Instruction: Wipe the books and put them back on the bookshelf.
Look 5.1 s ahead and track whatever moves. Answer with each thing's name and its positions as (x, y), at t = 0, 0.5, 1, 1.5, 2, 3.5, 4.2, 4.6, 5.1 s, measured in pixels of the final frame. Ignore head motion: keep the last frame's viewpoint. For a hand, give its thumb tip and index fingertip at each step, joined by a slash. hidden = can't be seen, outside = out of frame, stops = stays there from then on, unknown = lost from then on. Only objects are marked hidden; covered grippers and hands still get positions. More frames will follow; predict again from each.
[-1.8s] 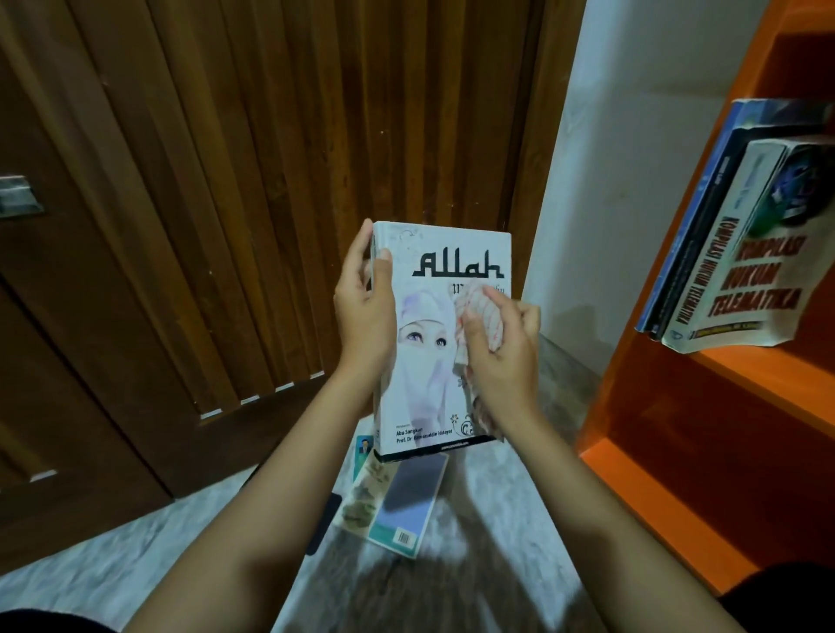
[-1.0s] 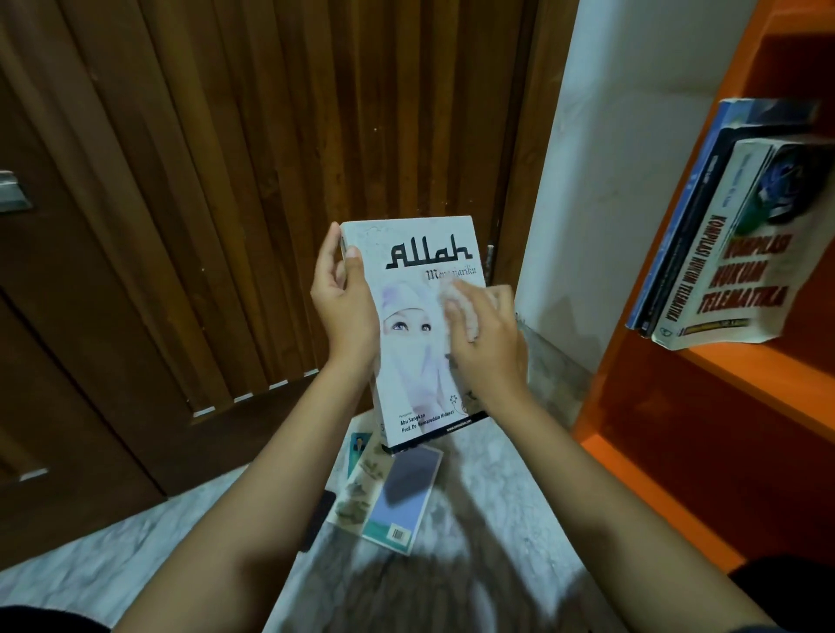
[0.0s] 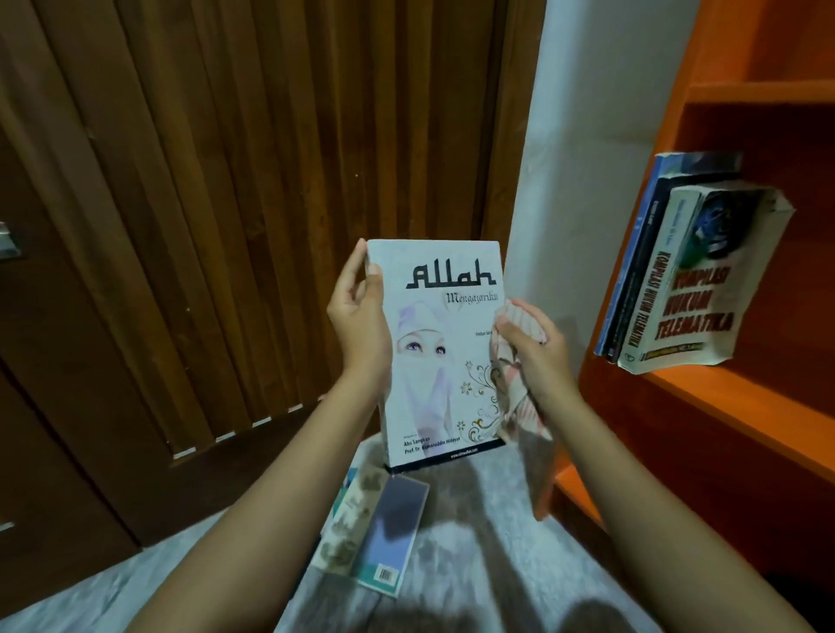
white "Allah" book: (438, 352) (716, 296) (722, 289) (702, 287) (704, 283) (723, 284) (713, 283) stops
white and pink checked cloth: (518, 359) (787, 320) (773, 310) (737, 317) (731, 320) (760, 315) (557, 251) (437, 421) (412, 534)
left hand: (374, 266)/(360, 243) (677, 200)/(658, 158) (708, 258)/(687, 191) (698, 263)/(678, 208) (698, 266)/(681, 210) (701, 267)/(695, 189) (456, 265)/(448, 236) (366, 412)/(359, 399) (342, 523)/(333, 518)
right hand: (497, 324)/(503, 305) (800, 275)/(830, 263) (782, 265)/(808, 261) (731, 293)/(756, 279) (730, 297)/(751, 284) (751, 301)/(769, 279) (542, 248)/(549, 225) (425, 419)/(427, 404) (403, 528)/(409, 522)

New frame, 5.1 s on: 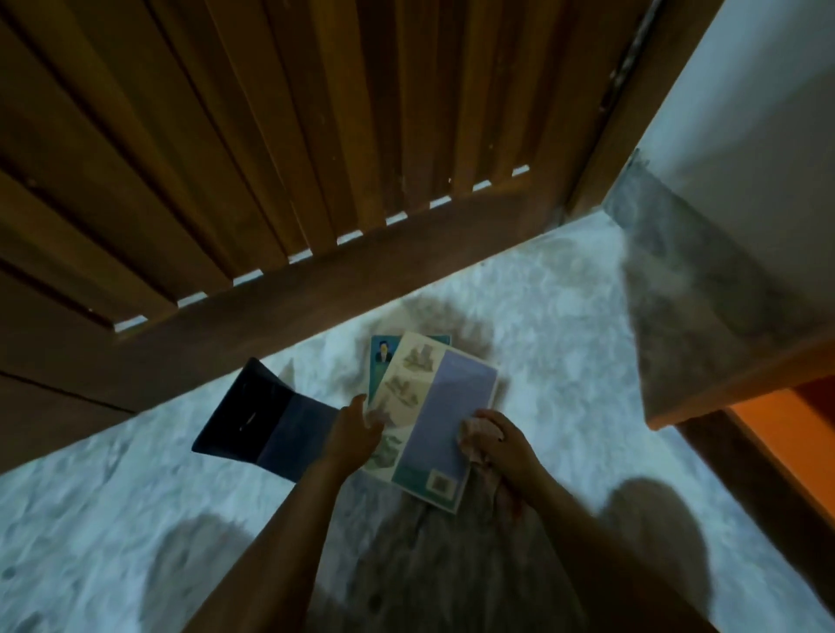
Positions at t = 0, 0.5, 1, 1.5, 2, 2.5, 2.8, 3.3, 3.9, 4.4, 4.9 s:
blue and green "kolam hias" book: (428, 419) (428, 412) (754, 96) hidden hidden hidden hidden hidden hidden hidden hidden
white and pink checked cloth: (480, 437) (472, 425) (778, 190) hidden hidden hidden hidden outside hidden hidden hidden
left hand: (383, 415)/(371, 402) (361, 411)/(362, 403) (429, 90)/outside unknown
right hand: (469, 431)/(474, 416) (460, 421)/(471, 396) (753, 186)/(763, 90) unknown

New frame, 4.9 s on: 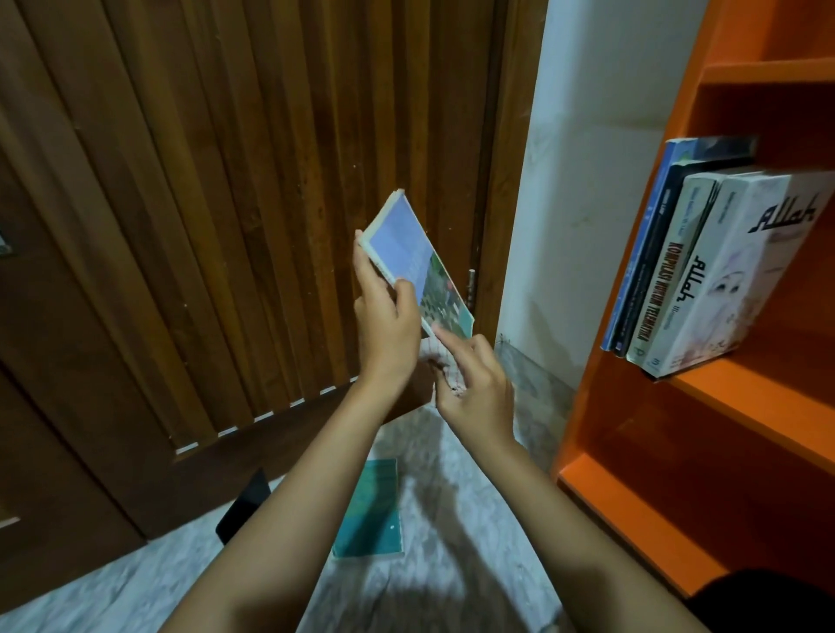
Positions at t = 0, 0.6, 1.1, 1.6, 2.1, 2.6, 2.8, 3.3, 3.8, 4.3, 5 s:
blue and green "kolam hias" book: (420, 277) (444, 352) (430, 348) (414, 335) (386, 319) (596, 299) (753, 326) (769, 301) (747, 278) (753, 281) (768, 281)
white and pink checked cloth: (444, 362) (438, 288) (435, 290) (443, 322) (454, 370) (699, 343) outside (817, 342) (773, 317) (769, 329) (795, 331)
left hand: (400, 274)/(362, 233) (382, 287)/(372, 250) (374, 288)/(366, 254) (361, 288)/(347, 254) (315, 278)/(299, 247) (524, 224)/(508, 175) (676, 239)/(658, 179) (746, 276)/(724, 197) (725, 272)/(711, 201) (728, 271)/(723, 206) (733, 261)/(730, 194)
right hand: (439, 371)/(436, 324) (433, 273)/(445, 249) (433, 280)/(438, 264) (439, 312)/(442, 295) (454, 360)/(454, 347) (701, 310)/(709, 284) outside (825, 310)/outside (787, 291)/(806, 272) (776, 308)/(804, 288) (809, 302)/(834, 282)

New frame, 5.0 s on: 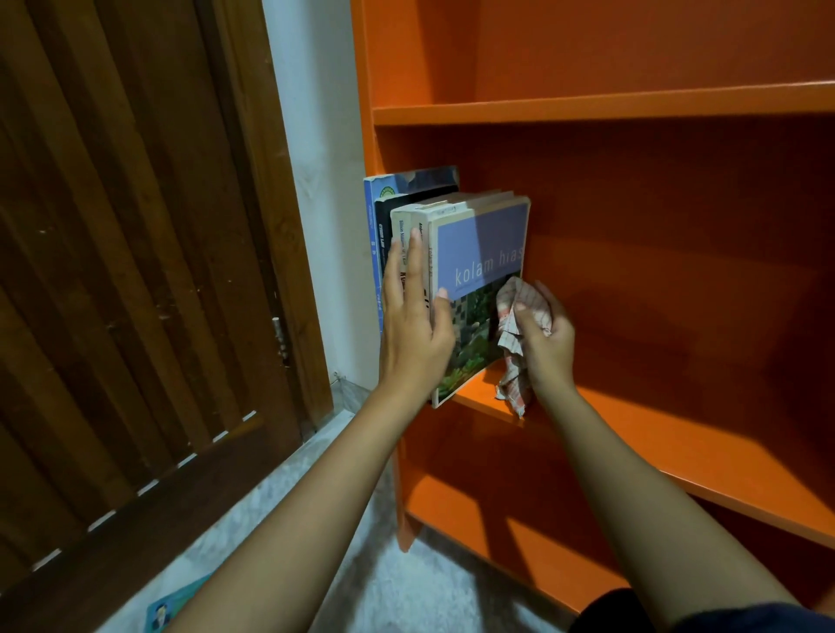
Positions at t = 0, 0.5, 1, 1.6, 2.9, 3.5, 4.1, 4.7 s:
teal "Arbitrase Online" book: (172, 610) (172, 610) (172, 610) outside (60, 516) (26, 487) (53, 457) (40, 471)
white and pink checked cloth: (518, 329) (439, 229) (207, 449) (225, 632) (170, 474) (131, 353) (189, 425) (206, 470)
left hand: (441, 285)/(415, 226) (266, 260)/(259, 223) (112, 482)/(105, 462) outside (6, 522)/outside outside (8, 448)/outside outside
right hand: (518, 304)/(532, 282) (434, 223)/(436, 202) (190, 445)/(199, 430) (217, 620)/(230, 610) (168, 452)/(179, 428) (131, 349)/(125, 316) (185, 407)/(188, 379) (197, 446)/(194, 412)

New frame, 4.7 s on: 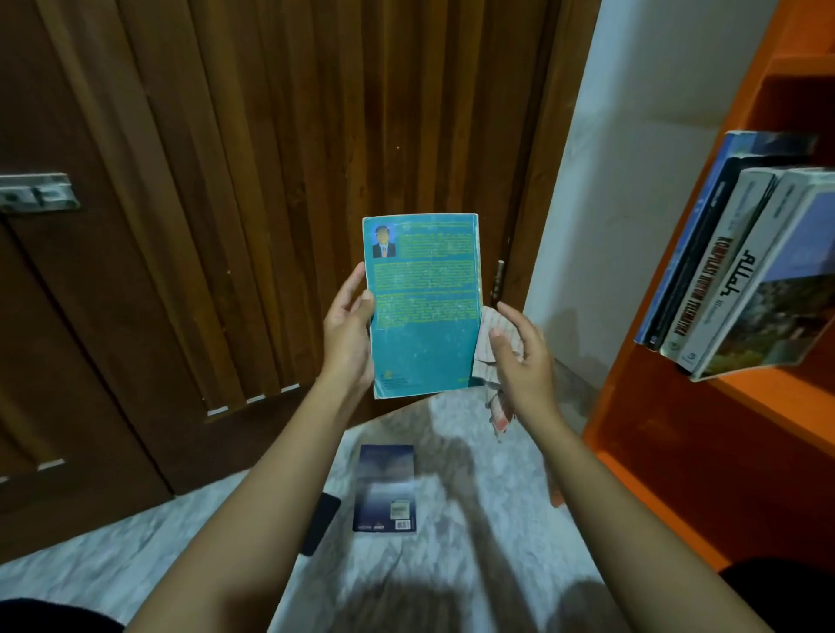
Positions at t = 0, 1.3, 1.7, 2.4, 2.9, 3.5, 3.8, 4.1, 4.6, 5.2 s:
teal "Arbitrase Online" book: (424, 304) (447, 359) (450, 340) (471, 353) (466, 342) (447, 315) (528, 325) (707, 338) outside outside
white and pink checked cloth: (494, 350) (488, 388) (452, 386) (482, 283) (509, 325) (468, 373) (566, 361) (699, 368) outside (833, 331)
left hand: (376, 294)/(369, 267) (468, 315)/(439, 272) (428, 313)/(394, 268) (420, 304)/(413, 273) (416, 293)/(410, 263) (385, 273)/(378, 248) (454, 258)/(451, 226) (596, 248)/(586, 198) outside (798, 301)/(806, 234)
right hand: (495, 329)/(496, 304) (467, 387)/(472, 361) (434, 394)/(443, 357) (483, 276)/(480, 261) (510, 306)/(509, 291) (466, 368)/(463, 346) (561, 322)/(562, 304) (706, 328)/(727, 296) outside outside

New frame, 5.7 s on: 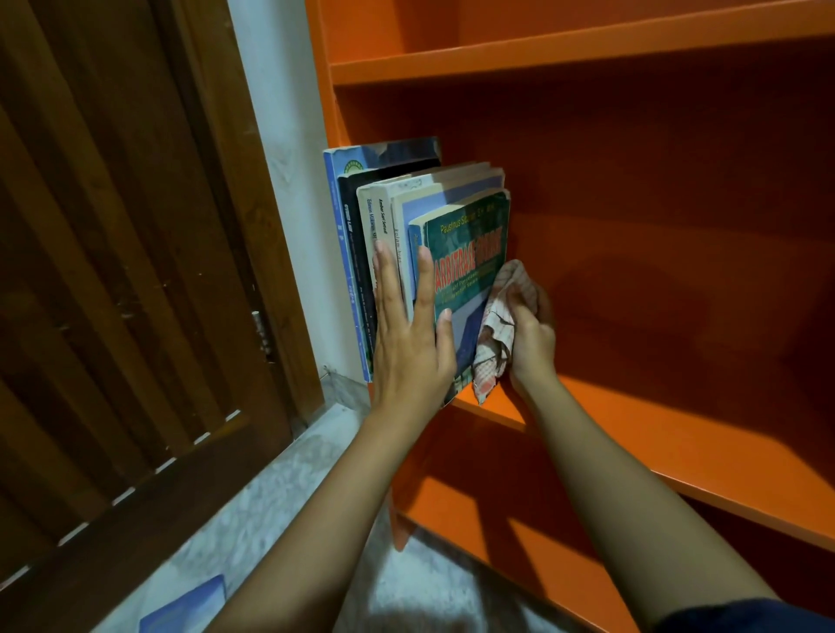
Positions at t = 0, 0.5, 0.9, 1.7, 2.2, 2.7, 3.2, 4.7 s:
teal "Arbitrase Online" book: (463, 290) (465, 292) (482, 292) (469, 295) (472, 289) (469, 285) (470, 288) (483, 292)
white and pink checked cloth: (501, 320) (512, 328) (531, 333) (504, 322) (517, 318) (500, 320) (504, 326) (515, 331)
left hand: (445, 306)/(418, 245) (442, 307)/(412, 247) (448, 305)/(414, 240) (433, 306)/(401, 241) (442, 308)/(410, 245) (448, 305)/(415, 250) (452, 312)/(418, 249) (446, 316)/(439, 249)
right hand: (506, 291)/(511, 280) (519, 301)/(526, 287) (540, 302)/(548, 288) (502, 294)/(507, 274) (510, 283)/(506, 281) (500, 299)/(492, 309) (509, 301)/(515, 278) (513, 297)/(518, 266)

